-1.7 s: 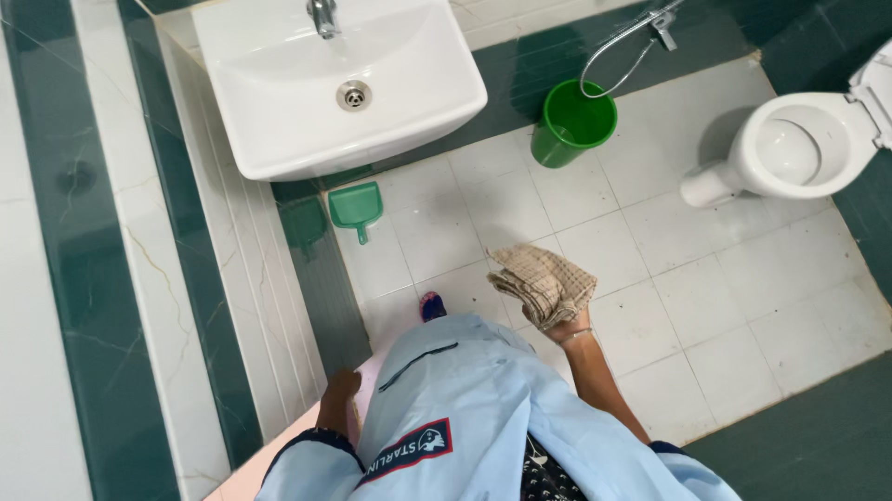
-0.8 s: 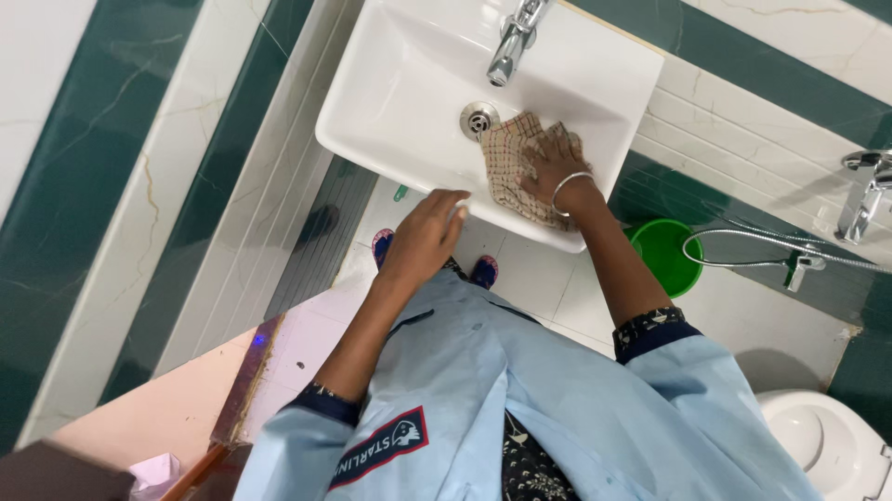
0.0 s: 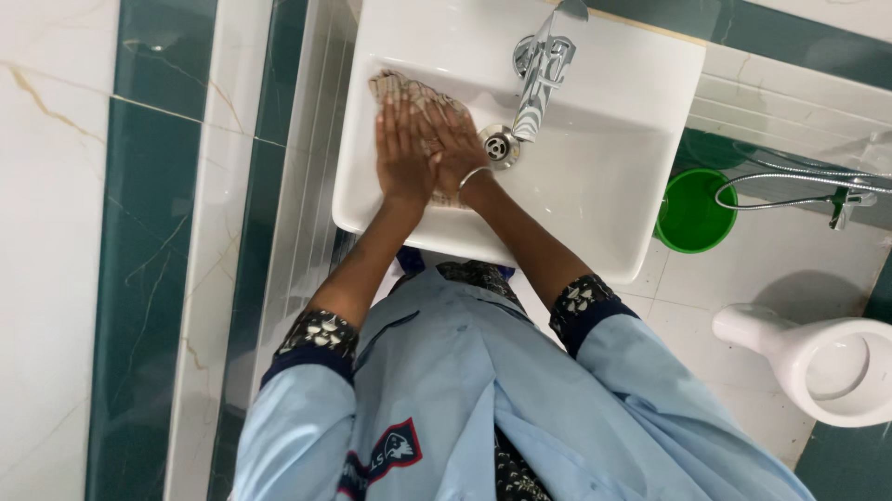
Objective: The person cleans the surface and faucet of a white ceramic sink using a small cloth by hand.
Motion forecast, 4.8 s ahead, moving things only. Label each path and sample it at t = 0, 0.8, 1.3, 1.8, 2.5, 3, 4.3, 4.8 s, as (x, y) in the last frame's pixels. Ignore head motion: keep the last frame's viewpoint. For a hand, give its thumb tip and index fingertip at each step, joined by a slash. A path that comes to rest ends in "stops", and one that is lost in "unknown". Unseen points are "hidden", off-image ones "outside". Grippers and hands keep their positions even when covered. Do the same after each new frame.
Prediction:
beige checked cloth: (422, 122) (385, 113) (476, 232) (546, 62) (562, 68) (445, 37) (555, 159) (385, 157)
left hand: (439, 150)/(413, 107) (396, 143)/(372, 94) (500, 258)/(474, 222) (538, 113)/(528, 62) (532, 123)/(524, 73) (441, 101)/(424, 46) (545, 222)/(544, 166) (407, 205)/(375, 167)
right hand: (428, 156)/(417, 116) (360, 148)/(374, 88) (489, 278)/(480, 220) (522, 131)/(533, 54) (527, 112)/(538, 48) (441, 92)/(449, 38) (536, 230)/(554, 167) (401, 243)/(385, 173)

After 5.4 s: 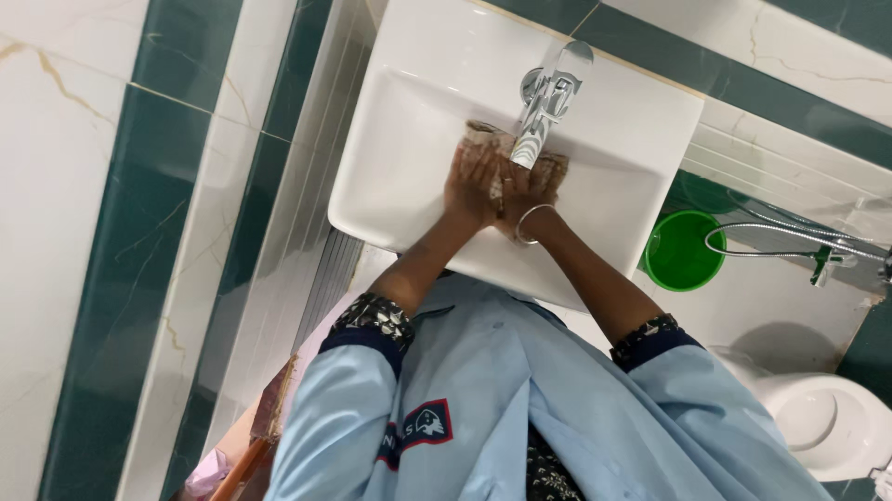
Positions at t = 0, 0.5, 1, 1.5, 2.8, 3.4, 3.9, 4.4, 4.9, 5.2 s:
beige checked cloth: (507, 164) (361, 162) (621, 189) (620, 97) (437, 24) (572, 209) (438, 143) (558, 246) (625, 80) (647, 106)
left hand: (505, 204)/(497, 151) (385, 220)/(341, 183) (603, 203)/(598, 177) (601, 163)/(621, 114) (416, 39)/(401, 4) (572, 246)/(571, 205) (431, 177)/(430, 127) (564, 270)/(550, 235) (588, 144)/(593, 96) (639, 164)/(656, 123)
right hand: (481, 216)/(502, 159) (389, 257)/(362, 187) (622, 213)/(622, 176) (608, 148)/(634, 90) (415, 49)/(423, 0) (566, 247)/(583, 198) (424, 193)/(433, 126) (555, 302)/(551, 256) (587, 140)/(592, 62) (625, 164)/(672, 99)

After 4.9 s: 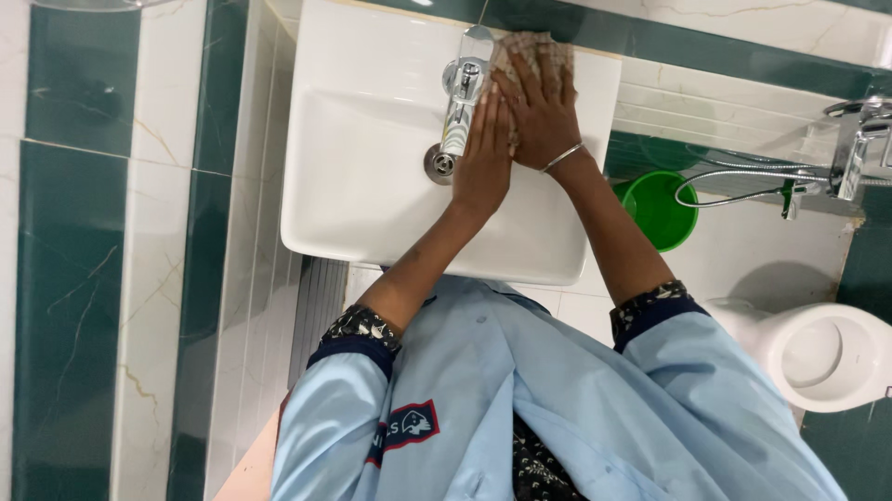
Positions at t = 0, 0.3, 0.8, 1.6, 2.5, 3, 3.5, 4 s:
beige checked cloth: (530, 77) (562, 95) (518, 75) (348, 148) (385, 145) (470, 237) (322, 213) (351, 58)
left hand: (512, 142)/(503, 96) (567, 151)/(573, 110) (511, 139)/(502, 92) (365, 175)/(348, 132) (397, 176)/(386, 134) (505, 250)/(481, 221) (353, 234)/(332, 200) (381, 87)/(381, 41)
right hand: (511, 138)/(495, 66) (557, 153)/(584, 85) (505, 123)/(494, 62) (352, 220)/(339, 153) (384, 209)/(392, 141) (505, 288)/(489, 234) (361, 277)/(346, 207) (367, 126)/(387, 54)

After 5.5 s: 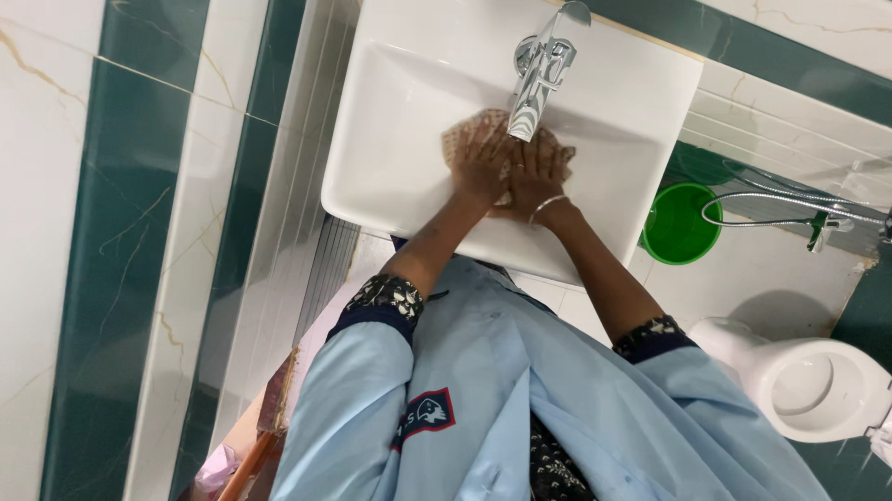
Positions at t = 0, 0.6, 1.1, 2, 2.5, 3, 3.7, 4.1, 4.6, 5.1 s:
beige checked cloth: (502, 153) (487, 229) (616, 65) (642, 100) (605, 122) (464, 52) (397, 61) (588, 199) (474, 130) (471, 193)
left hand: (514, 175)/(512, 134) (518, 236)/(499, 204) (602, 135)/(596, 72) (622, 168)/(625, 99) (563, 195)/(575, 133) (462, 134)/(439, 87) (393, 123)/(377, 72) (574, 262)/(562, 205) (454, 179)/(449, 134) (477, 233)/(457, 202)
right hand: (480, 215)/(512, 139) (513, 282)/(503, 212) (590, 152)/(603, 86) (605, 99)/(629, 66) (574, 145)/(589, 106) (444, 91)/(440, 44) (384, 100)/(378, 55) (566, 223)/(572, 189) (450, 145)/(455, 110) (456, 207)/(435, 185)

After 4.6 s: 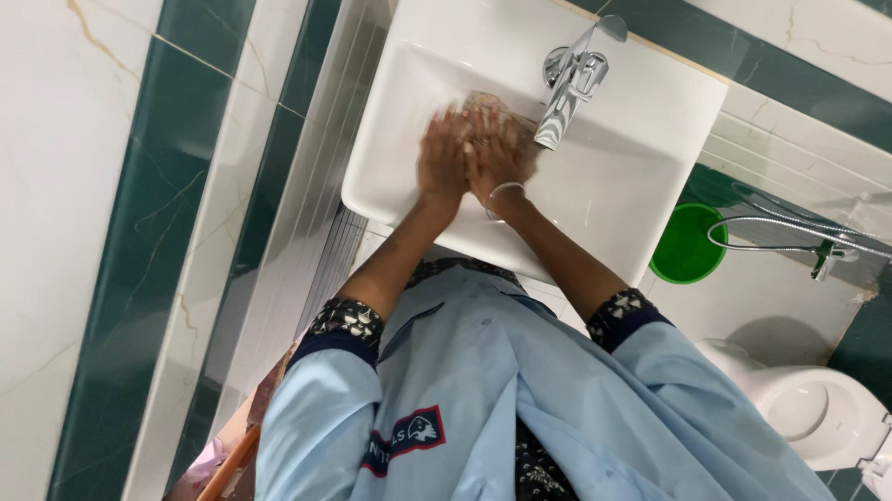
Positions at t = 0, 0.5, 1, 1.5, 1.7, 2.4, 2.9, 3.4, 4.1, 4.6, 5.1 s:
beige checked cloth: (491, 131) (485, 194) (489, 126) (542, 233) (574, 250) (631, 79) (626, 71) (651, 132) (504, 161) (512, 155) (440, 174)
left hand: (467, 179)/(465, 133) (488, 234)/(470, 202) (460, 175)/(458, 144) (530, 271)/(532, 227) (556, 256)/(560, 222) (598, 154)/(602, 94) (581, 154)/(569, 95) (613, 221)/(616, 162) (475, 194)/(454, 144) (498, 175)/(486, 133) (446, 215)/(424, 183)
right hand: (466, 145)/(473, 110) (469, 208)/(449, 184) (463, 147)/(469, 111) (543, 238)/(545, 222) (570, 218)/(577, 232) (606, 86)/(614, 45) (570, 88)/(574, 45) (626, 160)/(665, 116) (474, 192)/(478, 144) (486, 183)/(491, 135) (435, 235)/(429, 178)

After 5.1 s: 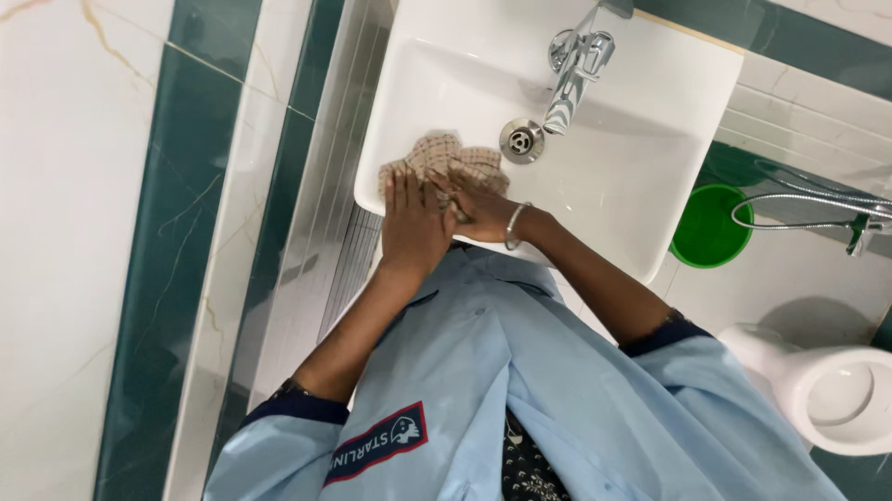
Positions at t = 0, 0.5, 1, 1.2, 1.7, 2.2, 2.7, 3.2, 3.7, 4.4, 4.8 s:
beige checked cloth: (443, 170) (547, 151) (411, 167) (506, 211) (638, 64) (672, 80) (641, 71) (512, 96) (447, 15) (601, 203) (433, 115)
left hand: (451, 210)/(428, 180) (536, 185)/(523, 140) (423, 196)/(396, 165) (524, 236)/(501, 206) (644, 145)/(636, 84) (661, 154)/(682, 107) (626, 151)/(625, 84) (508, 158)/(494, 111) (441, 31)/outside (585, 265)/(585, 198) (432, 168)/(424, 105)
right hand: (442, 230)/(433, 175) (521, 196)/(534, 139) (416, 225)/(407, 167) (515, 259)/(511, 214) (637, 159)/(653, 81) (666, 119)/(684, 77) (624, 109)/(632, 49) (508, 148)/(518, 100) (431, 34)/outside (592, 237)/(598, 196) (434, 163)/(433, 107)

